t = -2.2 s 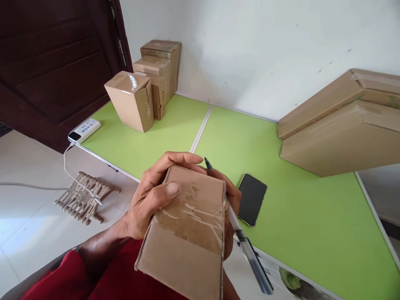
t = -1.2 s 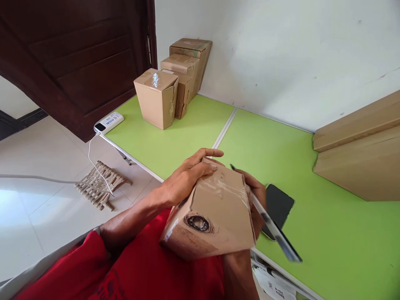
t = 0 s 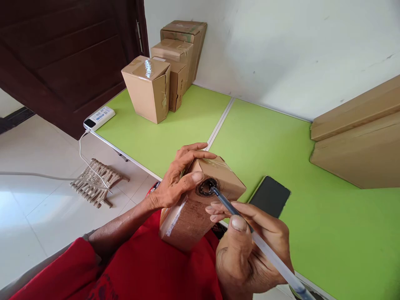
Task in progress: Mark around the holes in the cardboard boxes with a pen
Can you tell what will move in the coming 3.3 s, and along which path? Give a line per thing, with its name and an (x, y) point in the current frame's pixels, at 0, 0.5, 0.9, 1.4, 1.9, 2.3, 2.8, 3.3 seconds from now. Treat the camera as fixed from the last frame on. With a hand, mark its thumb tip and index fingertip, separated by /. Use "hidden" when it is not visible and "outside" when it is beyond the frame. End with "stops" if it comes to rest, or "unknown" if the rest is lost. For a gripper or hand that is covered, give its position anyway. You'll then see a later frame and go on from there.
small taped cardboard box with a hole: (197, 204) (197, 204) (196, 202) (195, 201) (197, 202) (197, 203) (200, 204) (183, 173)
black and clear pen: hidden hidden hidden (314, 234) (244, 174) (243, 170) (247, 177) (247, 177)
left hand: (206, 175)/(218, 160) (208, 175)/(216, 159) (208, 176)/(215, 159) (201, 174)/(209, 156) (200, 175)/(208, 155) (209, 198)/(201, 144) (188, 183)/(189, 163) (167, 168)/(178, 155)
right hand: (230, 212)/(235, 203) (222, 216)/(225, 208) (233, 214)/(236, 208) (292, 210)/(276, 217) (230, 182)/(231, 189) (234, 181)/(236, 184) (183, 234)/(192, 205) (211, 169)/(196, 162)

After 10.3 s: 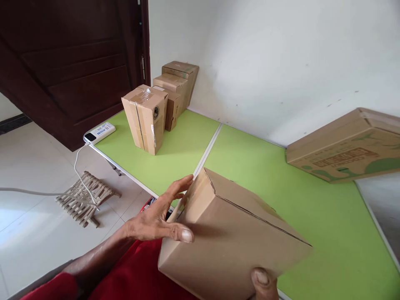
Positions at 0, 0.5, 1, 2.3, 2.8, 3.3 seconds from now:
large plain cardboard box with a corner hole: (228, 238) (223, 235) (220, 239) (197, 259) (142, 240) (207, 228)
left hand: (189, 242)/(195, 178) (196, 251)/(196, 175) (202, 246)/(200, 180) (180, 179)/(178, 191) unknown
right hand: (246, 258)/(245, 232) (238, 261)/(235, 236) (241, 257)/(235, 235) unknown

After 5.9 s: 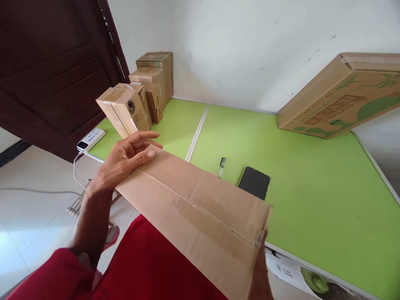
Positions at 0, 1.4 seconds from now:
large plain cardboard box with a corner hole: (195, 217) (178, 216)
left hand: (160, 149)/(161, 139) (172, 142)/(173, 147)

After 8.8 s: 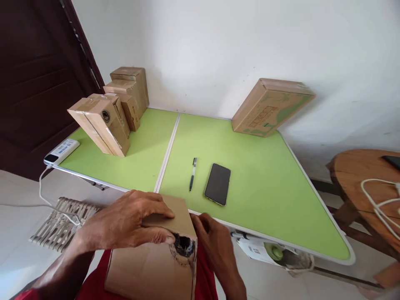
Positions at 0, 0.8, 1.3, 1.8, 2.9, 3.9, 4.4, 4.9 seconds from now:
black and clear pen: (193, 173) (235, 213) (198, 244) (238, 226) (180, 168) stops
left hand: (175, 236)/(177, 219) (173, 224)/(175, 215) (170, 225)/(172, 215) (169, 223)/(170, 214) (169, 224)/(170, 212) (169, 225)/(170, 211) stops
right hand: (194, 211)/(195, 228) (226, 209)/(227, 210) (192, 239)/(188, 237) (240, 207)/(237, 215) (205, 183)/(219, 181) (209, 187)/(230, 186) (208, 187)/(231, 186) unknown

